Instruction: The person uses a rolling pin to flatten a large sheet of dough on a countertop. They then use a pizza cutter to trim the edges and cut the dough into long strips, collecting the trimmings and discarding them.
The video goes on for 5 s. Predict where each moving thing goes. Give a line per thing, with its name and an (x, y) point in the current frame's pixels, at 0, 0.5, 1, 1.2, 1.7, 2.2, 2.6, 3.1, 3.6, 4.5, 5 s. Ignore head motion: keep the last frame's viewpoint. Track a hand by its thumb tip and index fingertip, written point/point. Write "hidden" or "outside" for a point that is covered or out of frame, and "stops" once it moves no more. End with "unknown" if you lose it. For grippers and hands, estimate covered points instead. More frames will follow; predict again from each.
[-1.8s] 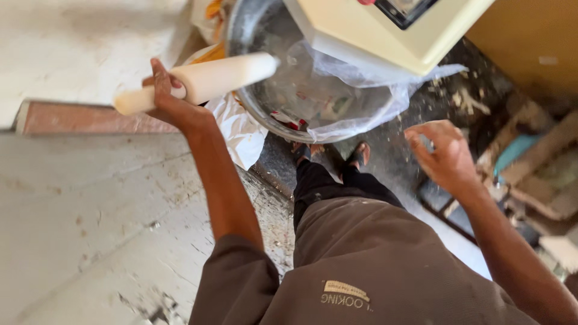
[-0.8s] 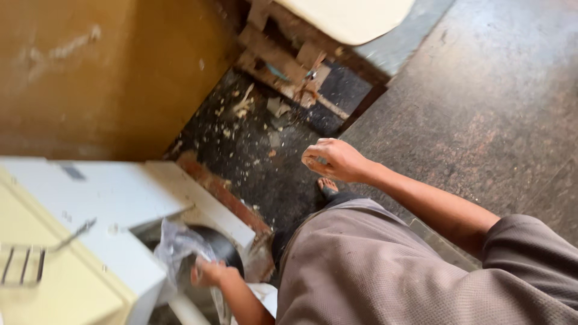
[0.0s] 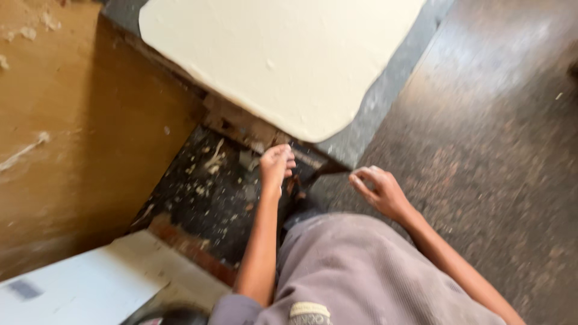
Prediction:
left hand: (288, 146)/(289, 146) (285, 140)/(281, 143) (275, 152)/(271, 156) (272, 152)/(269, 156) (259, 159)/(249, 170) (254, 130)/(237, 141) (267, 138)/(247, 146) (270, 139)/(253, 147) (272, 126)/(244, 139) (308, 87)/(276, 90) (312, 76)/(281, 82)
right hand: (353, 181)/(353, 179) (354, 141)/(350, 137) (358, 131)/(352, 128) (358, 122)/(352, 120) (328, 98)/(322, 97) (286, 85)/(278, 63) (296, 89)/(290, 67) (297, 93)/(289, 70) (357, 104)/(345, 79) (433, 49)/(430, 28) outside

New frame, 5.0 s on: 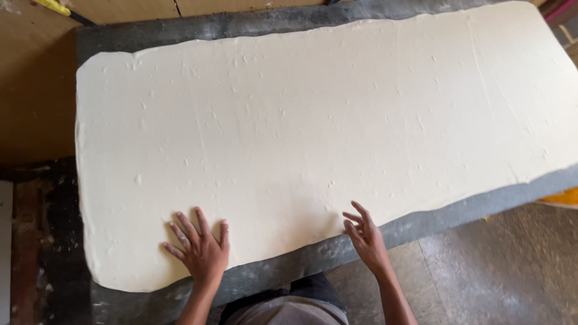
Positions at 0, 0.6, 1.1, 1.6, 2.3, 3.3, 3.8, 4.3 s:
pizza cutter with black handle: hidden hidden hidden outside (169, 249) outside (3, 302) (66, 237)
left hand: (221, 225)/(191, 209) (225, 176)/(190, 170) (218, 170)/(185, 164) (209, 187)/(180, 175) (181, 293)/(155, 286) outside outside outside/(11, 236)
right hand: (345, 220)/(351, 200) (315, 51)/(314, 46) unknown

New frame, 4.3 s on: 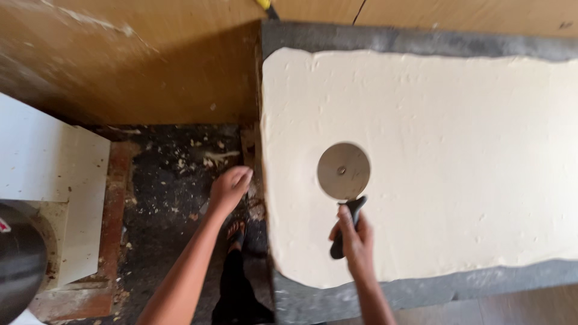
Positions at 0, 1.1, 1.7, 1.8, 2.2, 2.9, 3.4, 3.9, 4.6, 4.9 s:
pizza cutter with black handle: (347, 191) (266, 55) (268, 84) (272, 90) (271, 83) (269, 53) (270, 67) (268, 93) (261, 117) (262, 109)
long thick dough strip: hidden hidden hidden hidden hidden (262, 121) (263, 119) (262, 121) (256, 112) (256, 111)
left hand: (253, 175)/(250, 175) (262, 125)/(262, 125) (264, 129)/(266, 128) (266, 129)/(267, 128) (268, 129)/(270, 130) (264, 124)/(267, 129) (263, 123)/(267, 130) (263, 127)/(266, 132) (257, 118)/(259, 120) (255, 121)/(257, 122)
right hand: (345, 210)/(340, 218) (262, 61)/(276, 72) (264, 95)/(274, 103) (266, 105)/(276, 111) (267, 100)/(277, 111) (265, 61)/(278, 73) (263, 80)/(272, 89) (260, 108)/(269, 114) (257, 134)/(266, 138) (256, 127)/(267, 133)

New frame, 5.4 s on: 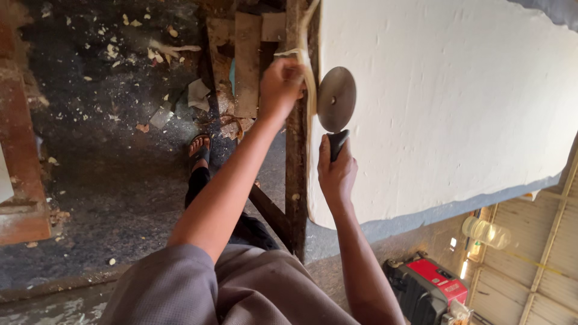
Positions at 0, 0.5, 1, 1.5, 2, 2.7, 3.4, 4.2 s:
pizza cutter with black handle: (337, 119) (342, 163) (361, 204) (386, 180) outside outside (340, 73) (341, 185)
long thick dough strip: (306, 65) (314, 155) (353, 214) (342, 181) (295, 107) (279, 93) (287, 150) (299, 242)
left hand: (303, 68)/(300, 69) (263, 120)/(263, 115) (258, 150)/(255, 140) (289, 121)/(283, 117) (292, 101)/(286, 103) (277, 88)/(272, 91) (284, 118)/(278, 119) (303, 200)/(301, 197)
right hand: (325, 137)/(328, 141) (334, 181)/(340, 184) (355, 222)/(360, 221) (376, 195)/(372, 200) (338, 7)/(341, 28) (328, 19)/(332, 34) (330, 92)/(333, 102) (333, 201)/(335, 201)

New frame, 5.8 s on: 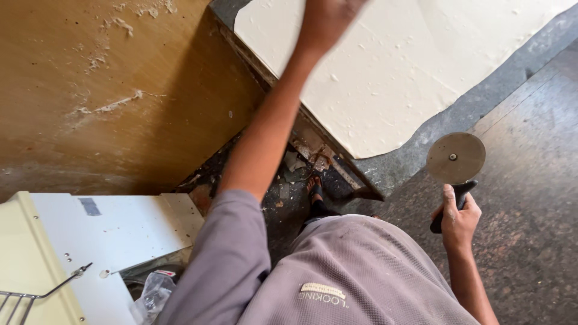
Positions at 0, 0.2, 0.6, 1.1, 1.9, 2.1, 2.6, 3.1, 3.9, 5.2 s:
pizza cutter with black handle: (455, 179) (450, 175) (437, 174) (427, 163) (428, 172) (440, 176) (469, 154) (425, 98) (342, 135) (420, 34)
long thick dough strip: hidden (382, 75) (351, 68) stops
short thin dough strip: hidden hidden (270, 80) (268, 80) (297, 46) stops
left hand: (374, 9)/(366, 11) (347, 77)/(348, 66) (275, 76)/(267, 83) (263, 64)/(266, 68) (363, 123)/(354, 94) (366, 120)/(355, 95) (355, 129)/(343, 108) (340, 159)/(298, 153) (355, 182)/(333, 198) (524, 120)/(504, 133)
right hand: (448, 188)/(445, 200) (447, 188)/(442, 201) (432, 184)/(428, 197) (427, 172)/(423, 185) (427, 181)/(421, 193) (443, 184)/(435, 196) (467, 162)/(456, 175) (428, 114)/(428, 118) (360, 129)/(360, 116) (439, 33)/(438, 29)

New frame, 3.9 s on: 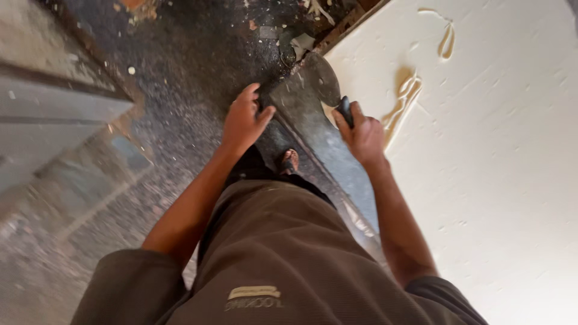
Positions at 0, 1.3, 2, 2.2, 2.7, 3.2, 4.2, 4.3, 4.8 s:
pizza cutter with black handle: (329, 92) (429, 174) (422, 215) (426, 217) (469, 249) (497, 285) outside outside outside
long thin dough strip: hidden hidden hidden (398, 199) (440, 228) (468, 261) (487, 289) (487, 290) (518, 319)
left hand: (274, 110)/(255, 87) (333, 257)/(322, 243) (368, 299)/(356, 283) (367, 308)/(356, 292) outside outside/(389, 320) outside outside outside
right hand: (335, 113)/(349, 113) (426, 191)/(430, 191) (425, 233)/(432, 227) (428, 236)/(434, 229) (473, 268)/(480, 262) (497, 306)/(506, 296) outside outside outside

